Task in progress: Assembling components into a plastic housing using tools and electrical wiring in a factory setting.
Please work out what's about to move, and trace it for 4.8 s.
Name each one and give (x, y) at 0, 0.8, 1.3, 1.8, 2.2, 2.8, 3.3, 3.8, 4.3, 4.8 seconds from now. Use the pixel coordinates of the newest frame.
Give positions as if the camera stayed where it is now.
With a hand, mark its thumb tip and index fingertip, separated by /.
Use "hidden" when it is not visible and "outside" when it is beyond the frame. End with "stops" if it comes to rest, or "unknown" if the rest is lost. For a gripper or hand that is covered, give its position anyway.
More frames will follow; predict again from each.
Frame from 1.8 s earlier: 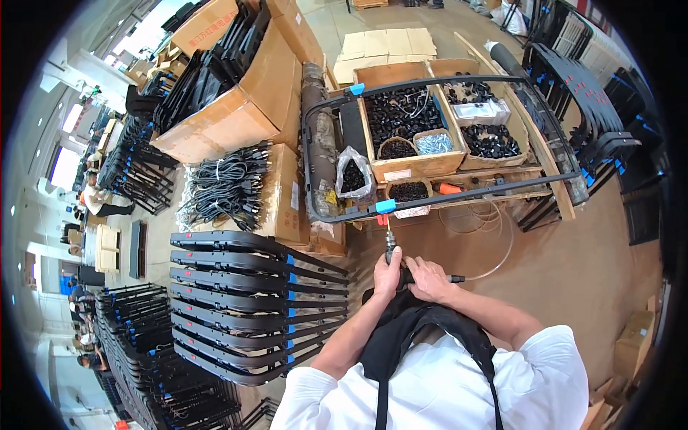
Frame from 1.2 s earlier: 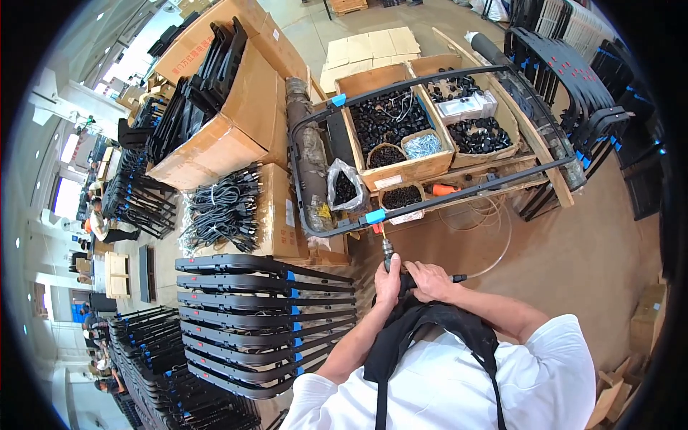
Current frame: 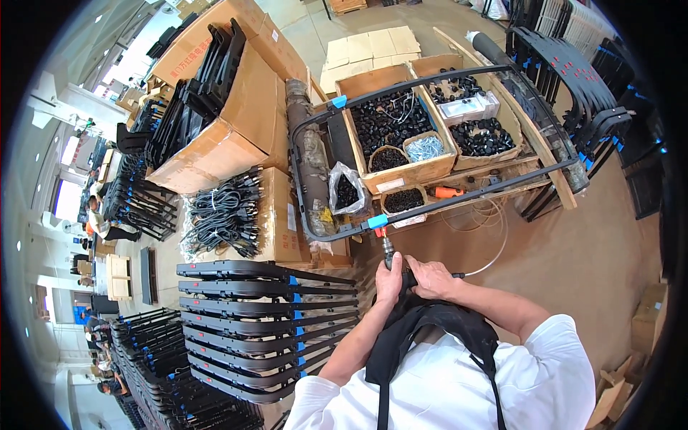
black pneumatic screwdriver with air hose: (402, 272) (398, 273) (397, 276) (483, 224) (515, 170) (523, 163) stops
black threaded foot knob: hidden hidden hidden hidden hidden (449, 142) (468, 118) (470, 87) (496, 64) (502, 66)
black threaded foot knob: hidden hidden hidden hidden hidden hidden hidden (470, 141) (489, 131) (523, 126)
left hand: (397, 254)/(396, 264) (397, 254)/(397, 262) (400, 263)/(405, 273) (439, 243)/(442, 244) (468, 143)/(467, 143) (452, 156)/(448, 145) (471, 117)/(468, 115) (472, 85)/(469, 85) (499, 64)/(495, 61) (502, 67)/(504, 64)
right hand: (414, 291)/(411, 258) (415, 289)/(407, 269) (418, 298)/(410, 277) (476, 249)/(490, 236) (513, 194)/(519, 181) (522, 207)/(523, 200) (523, 170)/(522, 176) (472, 144)/(472, 145) (490, 131)/(488, 131) (533, 134)/(527, 131)

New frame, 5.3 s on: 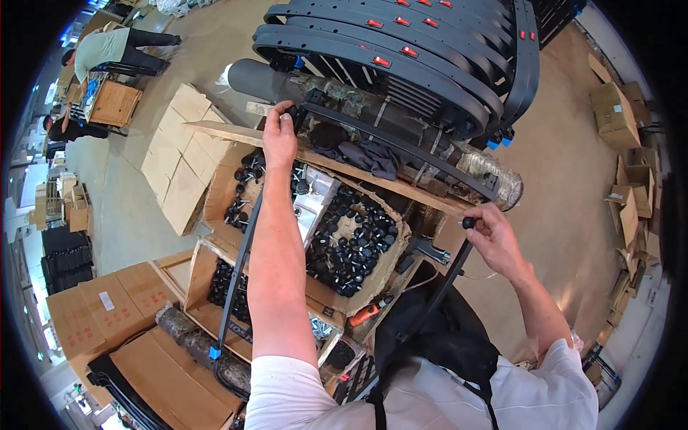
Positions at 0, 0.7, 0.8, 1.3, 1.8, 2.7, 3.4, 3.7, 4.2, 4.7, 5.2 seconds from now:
black threaded foot knob: (469, 223) (495, 206) (497, 209) (500, 198) (501, 201) (499, 204) (499, 200) (492, 201) (494, 201) stops
left hand: (286, 116)/(291, 104) (287, 111)/(290, 102) (297, 111)/(298, 103) (296, 110)/(295, 101) (294, 108)/(291, 98) (303, 109)/(301, 100) (305, 109)/(269, 98) (265, 109)/(237, 111) (280, 108)/(264, 115) (302, 104)/(288, 108) (248, 178)/(249, 157)
right hand: (469, 233)/(466, 216) (498, 216)/(495, 201) (500, 218)/(496, 204) (492, 207)/(500, 192) (493, 213)/(510, 204) (522, 228)/(524, 221) (492, 203)/(509, 202) (487, 203)/(503, 203) (488, 204)/(505, 202) stops

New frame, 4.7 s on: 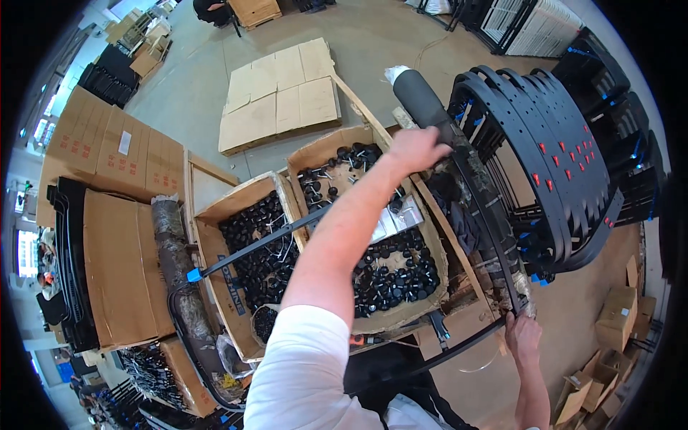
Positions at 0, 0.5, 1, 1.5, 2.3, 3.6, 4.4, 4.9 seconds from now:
black threaded foot knob: (514, 316) (513, 319) (510, 319) (502, 333) (481, 364) hidden hidden hidden
black knob with long bolt: hidden (346, 151) (343, 154) (335, 231) (337, 393) (366, 388) (362, 384) (364, 378)
black knob with long bolt: hidden hidden (348, 152) (340, 227) (403, 377) (329, 244) (280, 211) (283, 208)
left hand: (445, 148)/(430, 140) (339, 159)/(352, 144) (341, 158)/(349, 149) (345, 235)/(345, 220) (333, 392)/(334, 379) (369, 393)/(374, 383) (372, 391)/(373, 380) (373, 386)/(372, 376)
right hand: (512, 316)/(521, 320) (511, 318)/(519, 321) (509, 318)/(517, 320) (476, 277)/(475, 269) (406, 383)/(404, 371) (335, 257)/(325, 241) (283, 222)/(282, 210) (289, 218)/(295, 203)

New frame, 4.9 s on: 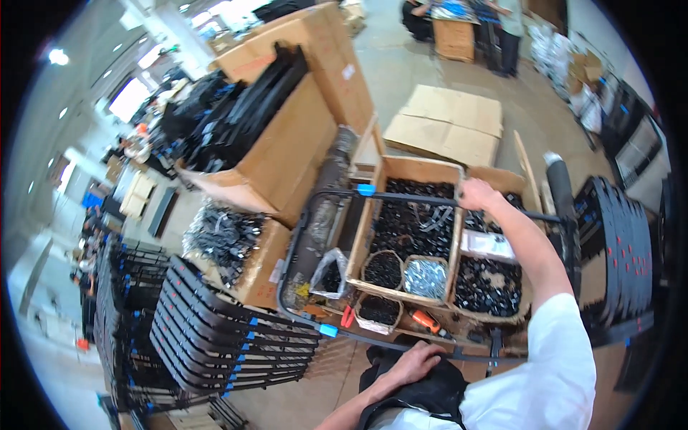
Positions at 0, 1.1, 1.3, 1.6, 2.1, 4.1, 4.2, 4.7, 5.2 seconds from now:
black knob with long bolt: (461, 193) (465, 192) (460, 190) (462, 191) (462, 191) (484, 196) (483, 195) (477, 196) (477, 197)
left hand: (437, 360)/(442, 351) (448, 349)/(456, 348) (451, 364)/(458, 339) (445, 352)/(451, 345) (453, 354)/(458, 341) (306, 274)/(291, 263) stops
right hand: (462, 202)/(469, 197) (461, 192)/(471, 186) (461, 189)/(467, 183) (464, 191)/(467, 177) (459, 191)/(466, 178) (489, 206)/(490, 202) (484, 204)/(486, 199) (479, 199)/(481, 196) (478, 198)/(480, 195)

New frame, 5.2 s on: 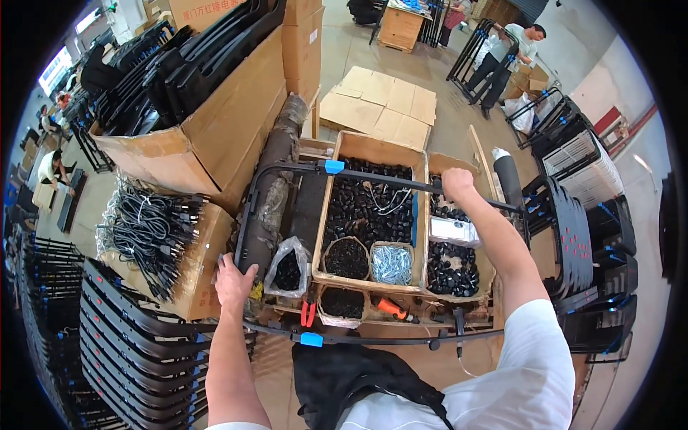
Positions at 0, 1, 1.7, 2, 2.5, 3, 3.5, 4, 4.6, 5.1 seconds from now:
right hand: (446, 185)/(446, 182) (436, 191)/(444, 187) (447, 210)/(450, 196) (450, 196)/(449, 191) (446, 191)/(448, 185) (440, 194)/(442, 191) (428, 186)/(442, 185) (435, 185)/(439, 179) (439, 260)/(443, 260) (428, 348)/(439, 345)

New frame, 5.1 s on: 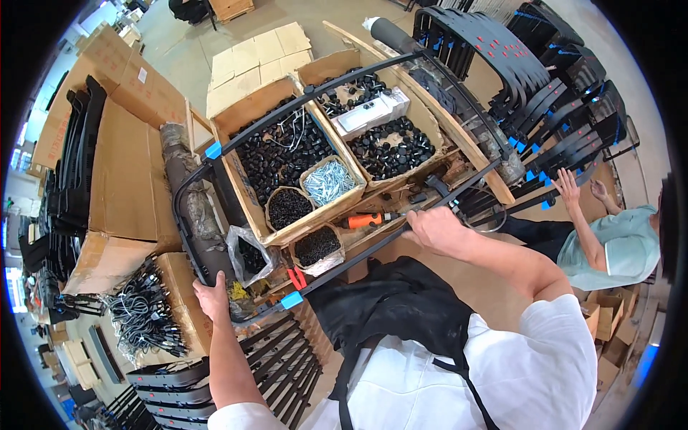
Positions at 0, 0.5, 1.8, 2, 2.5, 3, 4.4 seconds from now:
left hand: (220, 274)/(196, 281) (219, 274)/(196, 280) (221, 272)/(197, 279) (223, 272)/(199, 278) (227, 269)/(205, 277) (225, 270)/(203, 276) (79, 363)/(75, 360)
right hand: (411, 236)/(421, 226) (422, 232)/(423, 221) (432, 226)/(429, 221) (439, 228)/(436, 224) (422, 225)/(409, 214) (407, 225)/(408, 215) (404, 216)/(407, 208)

